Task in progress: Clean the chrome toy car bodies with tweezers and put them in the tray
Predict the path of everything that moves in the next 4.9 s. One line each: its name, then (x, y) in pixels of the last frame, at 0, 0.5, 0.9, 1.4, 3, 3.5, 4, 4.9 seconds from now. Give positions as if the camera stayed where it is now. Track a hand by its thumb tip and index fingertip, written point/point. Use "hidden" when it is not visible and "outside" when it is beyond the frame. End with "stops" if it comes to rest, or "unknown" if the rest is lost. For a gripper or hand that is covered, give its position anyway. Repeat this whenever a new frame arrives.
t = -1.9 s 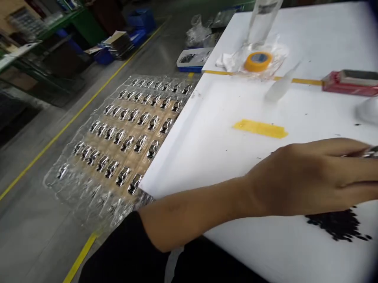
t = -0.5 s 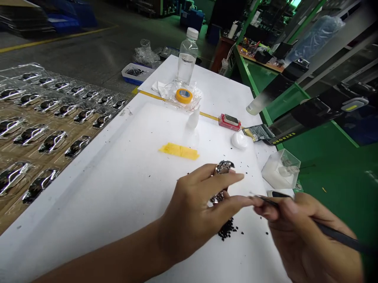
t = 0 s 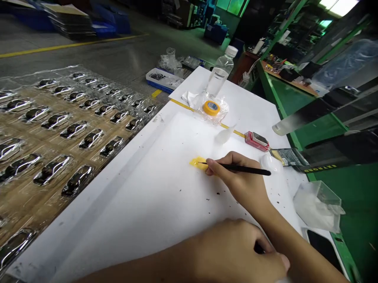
chrome toy car body: (269, 235) (269, 252) (283, 260) (270, 227) (291, 228) (272, 225) (266, 223) (264, 221)
black tweezers: (236, 167) (235, 169) (270, 167) outside outside (373, 227) outside outside
thin metal pin: hidden hidden hidden hidden hidden (336, 203) (323, 239) hidden
left hand: (287, 265)/(279, 282) (280, 269)/(273, 278) (294, 261)/(296, 267) (278, 201)/(286, 232) (292, 201)/(313, 201) (276, 201)/(277, 196) (268, 202)/(267, 195) (268, 199)/(262, 191)
right hand: (206, 157)/(214, 169) (203, 161)/(209, 170) (233, 156)/(240, 170) (307, 247)/(320, 268) (314, 258)/(323, 263) (369, 205)/(365, 201) (372, 266)/outside unknown

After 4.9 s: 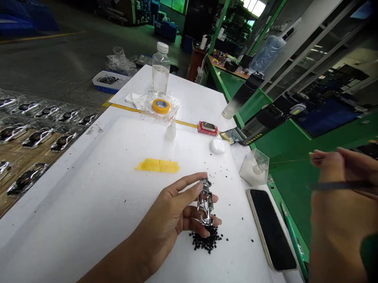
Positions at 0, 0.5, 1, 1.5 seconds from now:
chrome toy car body: (205, 203) (212, 201) (203, 201) (191, 192)
black tweezers: (327, 241) (333, 235) (304, 273) (264, 249)
left hand: (203, 183)/(205, 176) (214, 189)/(215, 179) (202, 179)/(207, 178) (200, 181)/(205, 180)

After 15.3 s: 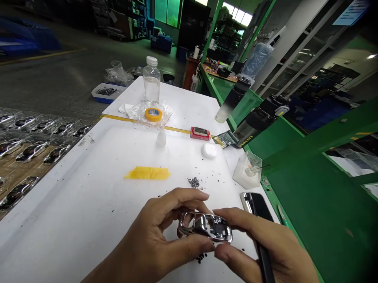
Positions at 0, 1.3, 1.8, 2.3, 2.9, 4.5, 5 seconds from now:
chrome toy car body: hidden hidden hidden (107, 236) (168, 192) (192, 209) (188, 212)
black tweezers: (261, 248) hidden (246, 214) (232, 199) (232, 199) hidden (254, 235)

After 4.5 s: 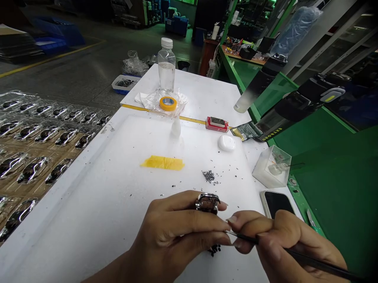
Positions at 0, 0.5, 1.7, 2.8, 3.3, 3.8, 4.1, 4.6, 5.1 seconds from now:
chrome toy car body: (207, 204) (203, 208) (209, 242) hidden hidden (197, 201) (200, 207) (199, 210) (200, 210)
black tweezers: hidden (286, 247) (185, 160) (173, 162) (169, 155) (265, 216) (262, 234) (254, 234) (252, 233)
left hand: (226, 236)/(235, 229) (219, 230)/(225, 221) (232, 272)/(234, 264) (235, 253)/(245, 244) (226, 256)/(247, 236) (197, 179)/(210, 181) (202, 184)/(213, 186) (205, 187)/(218, 192) (205, 187)/(216, 198)

